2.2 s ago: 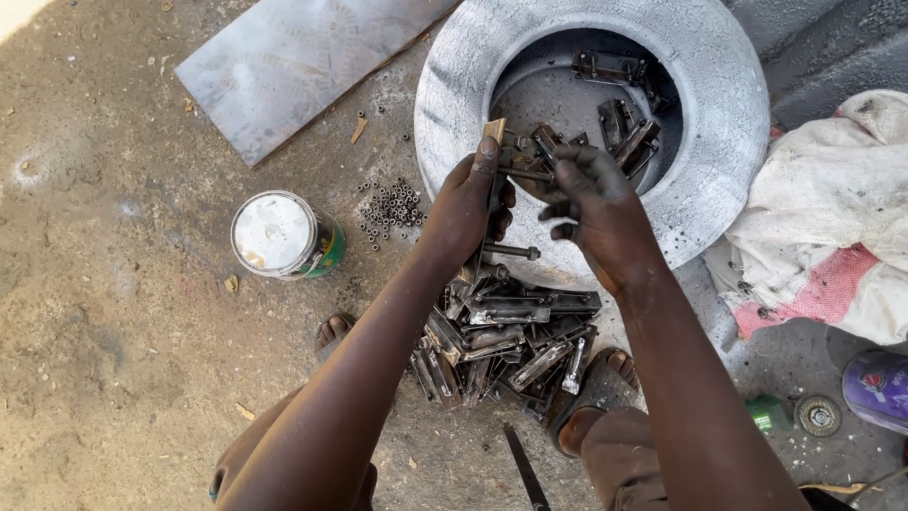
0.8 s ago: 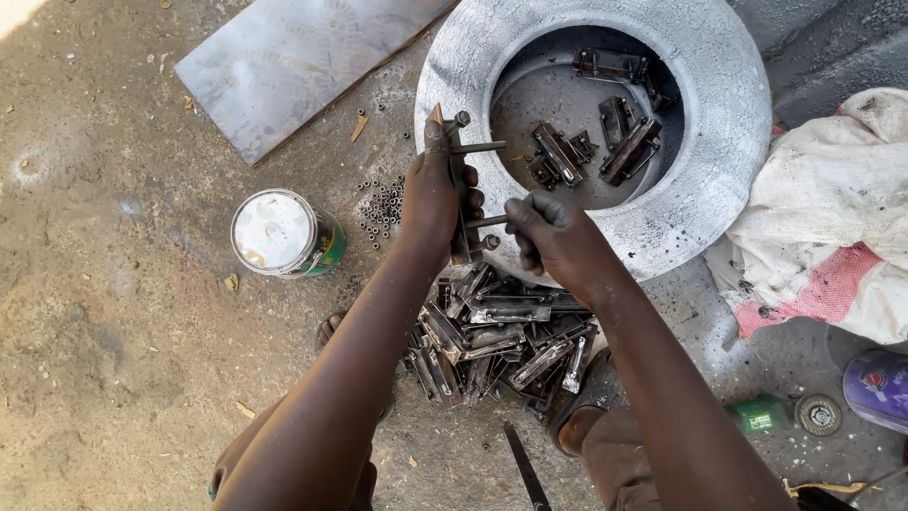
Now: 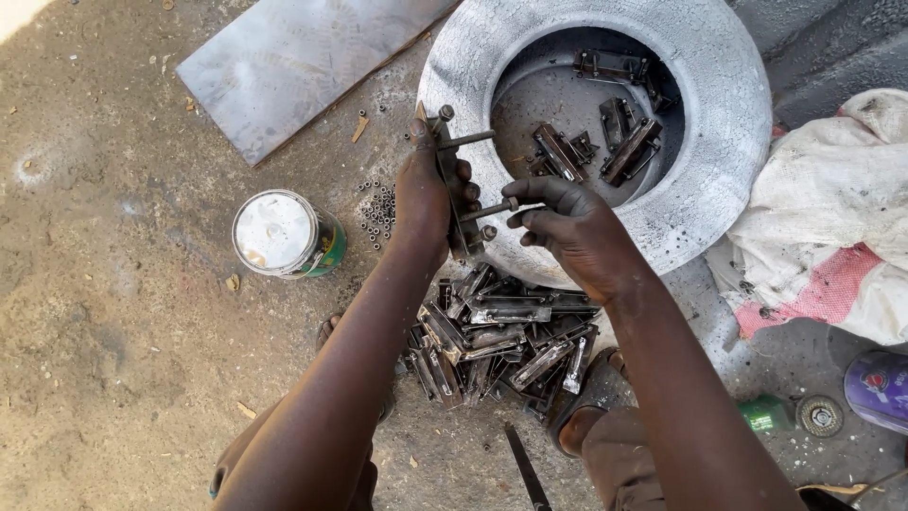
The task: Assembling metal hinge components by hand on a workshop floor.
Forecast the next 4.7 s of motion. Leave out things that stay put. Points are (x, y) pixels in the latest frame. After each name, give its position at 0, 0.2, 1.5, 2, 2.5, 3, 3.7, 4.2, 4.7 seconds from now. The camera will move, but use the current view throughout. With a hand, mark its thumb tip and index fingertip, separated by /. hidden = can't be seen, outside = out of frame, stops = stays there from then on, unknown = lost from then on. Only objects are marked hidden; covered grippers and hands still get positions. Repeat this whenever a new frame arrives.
metal hinge with protruding bolts: (453, 185) (458, 182) (461, 181) (455, 177) (458, 178) (457, 175) (453, 181) (438, 189) (434, 188)
left hand: (417, 121)/(457, 148) (425, 120)/(466, 152) (430, 123)/(468, 148) (420, 123)/(457, 149) (428, 122)/(463, 144) (428, 120)/(464, 139) (415, 123)/(450, 150) (393, 134)/(432, 161) (394, 144)/(428, 169)
right hand: (522, 206)/(509, 192) (518, 206)/(501, 195) (527, 200)/(502, 192) (521, 205)/(500, 192) (520, 190)/(505, 189) (521, 189)/(506, 204) (517, 194)/(508, 198) (495, 217)/(510, 196) (490, 207)/(509, 211)

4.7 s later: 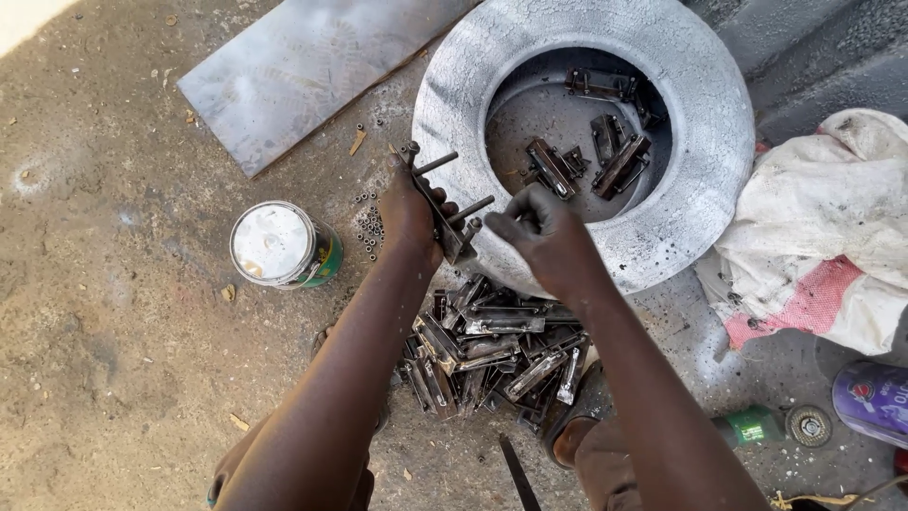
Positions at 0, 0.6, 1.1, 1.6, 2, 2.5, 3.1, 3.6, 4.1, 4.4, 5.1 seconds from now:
left hand: (394, 160)/(427, 184) (390, 158)/(420, 182) (391, 155)/(421, 179) (387, 154)/(416, 179) (389, 158)/(420, 179) (399, 154)/(422, 175) (399, 150)/(425, 172) (402, 144)/(428, 171) (401, 145)/(425, 169) (401, 145)/(426, 169) (409, 143)/(434, 167)
right hand: (487, 223)/(506, 226) (481, 231)/(501, 229) (471, 219)/(482, 218) (480, 227)/(500, 228) (489, 223)/(507, 225) (474, 221)/(484, 225) (496, 231)/(478, 217) (485, 233)/(483, 217) (492, 234)/(475, 214) (489, 242)/(474, 221) (481, 231)/(484, 225)

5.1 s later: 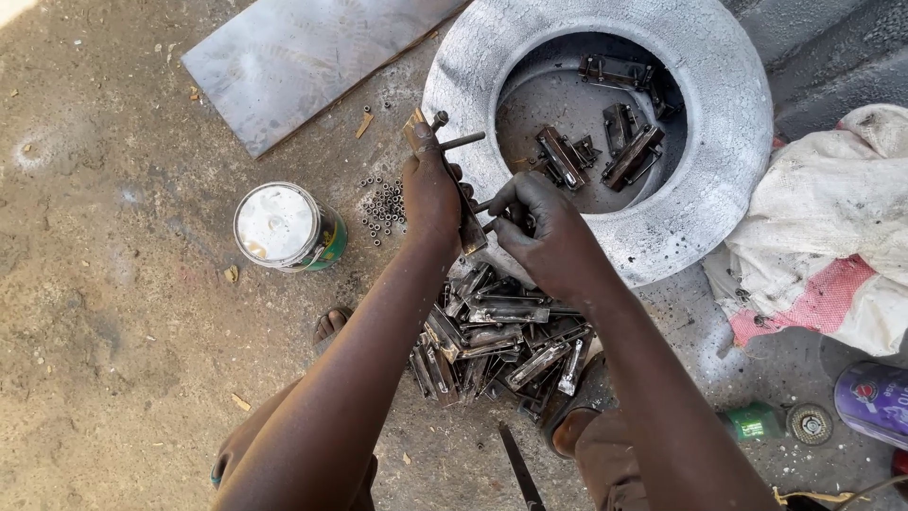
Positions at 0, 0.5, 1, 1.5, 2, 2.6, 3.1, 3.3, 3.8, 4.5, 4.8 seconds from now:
metal hinge with protruding bolts: (454, 185) (454, 185) (458, 186) (458, 185) (520, 177) stops
left hand: (420, 127)/(444, 152) (421, 127)/(442, 154) (431, 126)/(450, 155) (432, 126)/(450, 153) (540, 165)/(509, 161) (542, 171)/(513, 165) stops
right hand: (492, 219)/(496, 213) (494, 227)/(496, 210) (501, 234)/(497, 217) (502, 231)/(496, 222) (568, 152)/(564, 183) (565, 174)/(561, 175) (572, 169)/(573, 157) (550, 181)/(560, 165) (562, 170)/(559, 168) (543, 175)/(556, 167) (555, 171)/(560, 163)

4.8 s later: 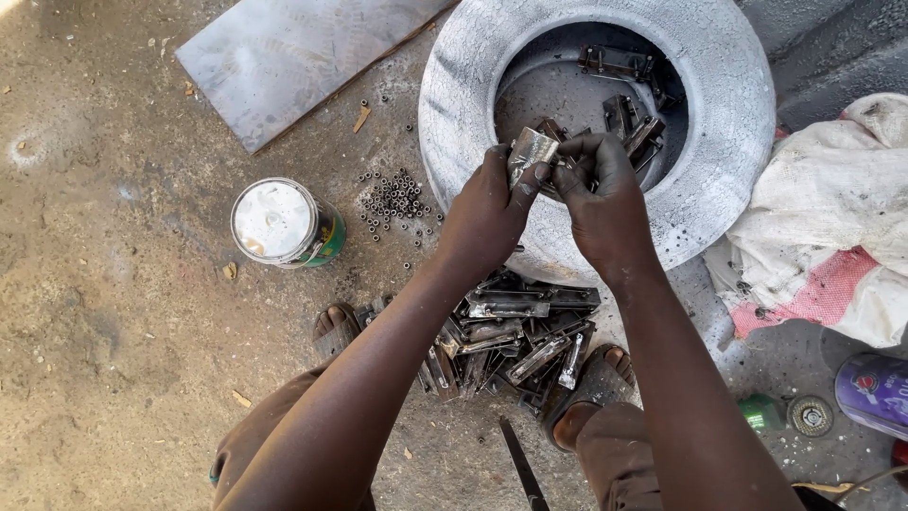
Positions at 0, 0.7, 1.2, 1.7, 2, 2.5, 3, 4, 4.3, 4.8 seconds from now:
handful of small metal nuts: hidden hidden hidden hidden hidden (582, 195) (603, 188) hidden hidden hidden
left hand: (542, 162)/(508, 154) (541, 160)/(509, 152) (542, 161)/(509, 153) (542, 161)/(510, 152) (540, 163)/(508, 153) (537, 185)/(506, 176) (543, 272)/(521, 248) (507, 204)/(493, 195) (521, 186)/(508, 180) (531, 157)/(517, 158)
right hand: (556, 161)/(561, 152) (561, 153)/(563, 156) (555, 164)/(559, 163) (564, 158)/(568, 158) (568, 156)/(563, 167) (585, 155)/(575, 168) (606, 159)/(596, 166) (457, 166)/(453, 165) (508, 146)/(506, 145) (580, 179)/(585, 198)

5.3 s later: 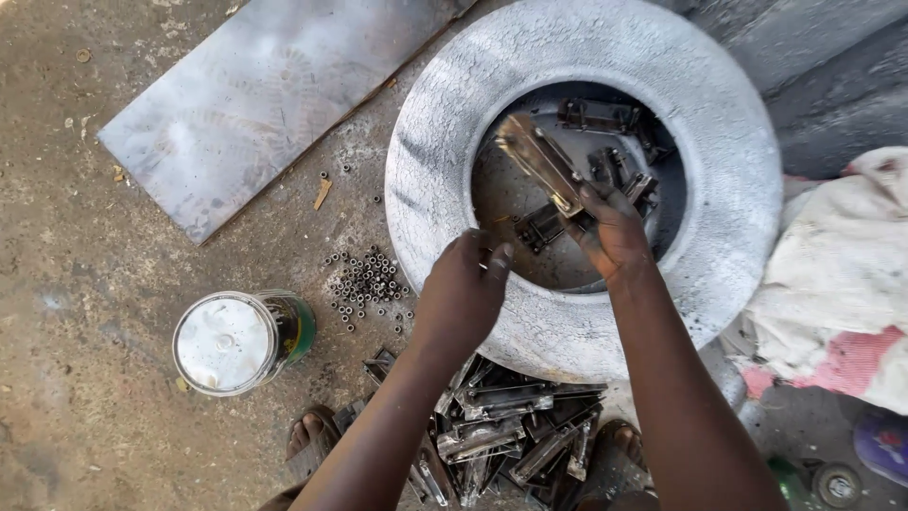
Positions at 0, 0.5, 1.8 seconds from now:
metal hinge with protruding bolts: (542, 165) (402, 300) (421, 358)
left hand: (505, 243)/(490, 241) (400, 251)/(384, 252) (397, 303)/(429, 329)
right hand: (583, 187)/(585, 188) (489, 359)/(493, 336) (499, 440)/(485, 384)

